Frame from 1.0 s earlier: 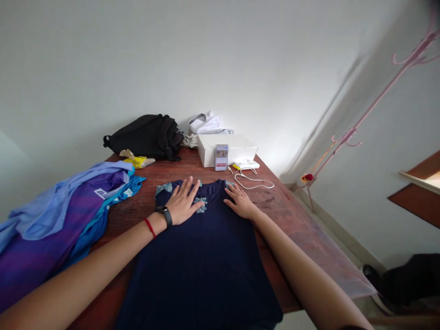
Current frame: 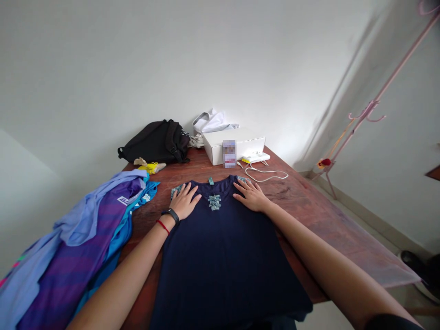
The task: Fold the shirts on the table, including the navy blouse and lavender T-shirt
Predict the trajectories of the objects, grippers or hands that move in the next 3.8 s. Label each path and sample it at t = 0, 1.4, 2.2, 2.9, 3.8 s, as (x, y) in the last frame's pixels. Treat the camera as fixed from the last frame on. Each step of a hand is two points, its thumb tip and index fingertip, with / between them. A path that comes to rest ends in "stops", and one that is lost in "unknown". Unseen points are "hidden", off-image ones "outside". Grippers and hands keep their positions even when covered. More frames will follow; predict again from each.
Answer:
navy blouse: (220, 249) (213, 243) (199, 245) (197, 326) (225, 314)
left hand: (199, 195)/(197, 187) (177, 188)/(176, 183) (173, 183)/(176, 186) (174, 223)/(168, 206) outside/(165, 325)
right hand: (233, 195)/(233, 184) (243, 178)/(248, 181) (240, 180)/(241, 176) (293, 278)/(286, 271) (291, 293)/(283, 272)

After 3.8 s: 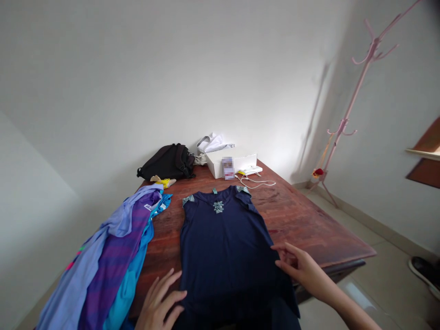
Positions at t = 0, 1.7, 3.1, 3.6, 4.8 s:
navy blouse: (225, 247) (222, 241) (220, 241) (219, 220) (221, 218)
left hand: (178, 303)/(186, 294) (160, 286)/(163, 292) (138, 273)/(144, 262) (175, 199)/(174, 198) (186, 192)/(184, 194)
right hand: (275, 260)/(271, 251) (296, 274)/(291, 279) (309, 227)/(308, 227) (252, 182)/(257, 185) (243, 184)/(245, 184)

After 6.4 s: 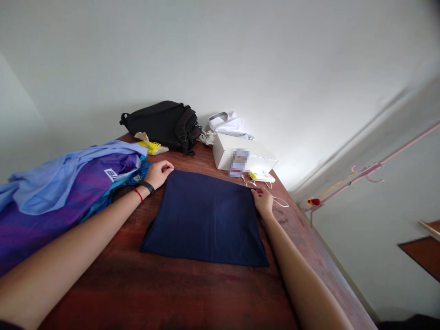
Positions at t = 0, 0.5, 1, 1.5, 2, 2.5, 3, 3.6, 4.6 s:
left hand: (174, 170)/(174, 170) (191, 177)/(191, 173) (206, 204)/(205, 191) (197, 195)/(195, 182) (197, 196)/(195, 182) (197, 196)/(195, 182) (197, 195)/(195, 182) (206, 216)/(216, 198) (207, 216)/(216, 198)
right hand: (253, 189)/(253, 189) (250, 185)/(249, 183) (214, 204)/(217, 193) (227, 198)/(231, 188) (227, 198)/(231, 188) unknown

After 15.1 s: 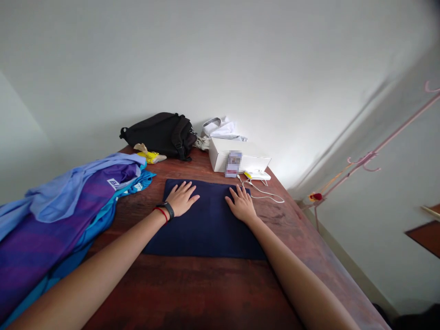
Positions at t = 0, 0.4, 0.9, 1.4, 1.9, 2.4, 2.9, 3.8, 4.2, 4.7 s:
navy blouse: (206, 219) (206, 219) (206, 219) (206, 219) (206, 219) (206, 219) (206, 217) (199, 248) (197, 264) (199, 263)
left hand: (198, 195)/(196, 186) (191, 190)/(187, 180) (190, 190)/(185, 180) (190, 191)/(185, 181) (188, 196)/(176, 182) (146, 271)/(154, 247) (140, 255)/(151, 248) (94, 329)/(107, 311) outside outside/(122, 322)
right hand: (227, 196)/(232, 188) (231, 194)/(238, 187) (245, 212)/(250, 202) (241, 253)/(240, 231) (251, 269)/(250, 250) (258, 266)/(255, 256) (264, 263)/(258, 256) (285, 318)/(278, 314) outside/(287, 315) (284, 326)/(280, 312)

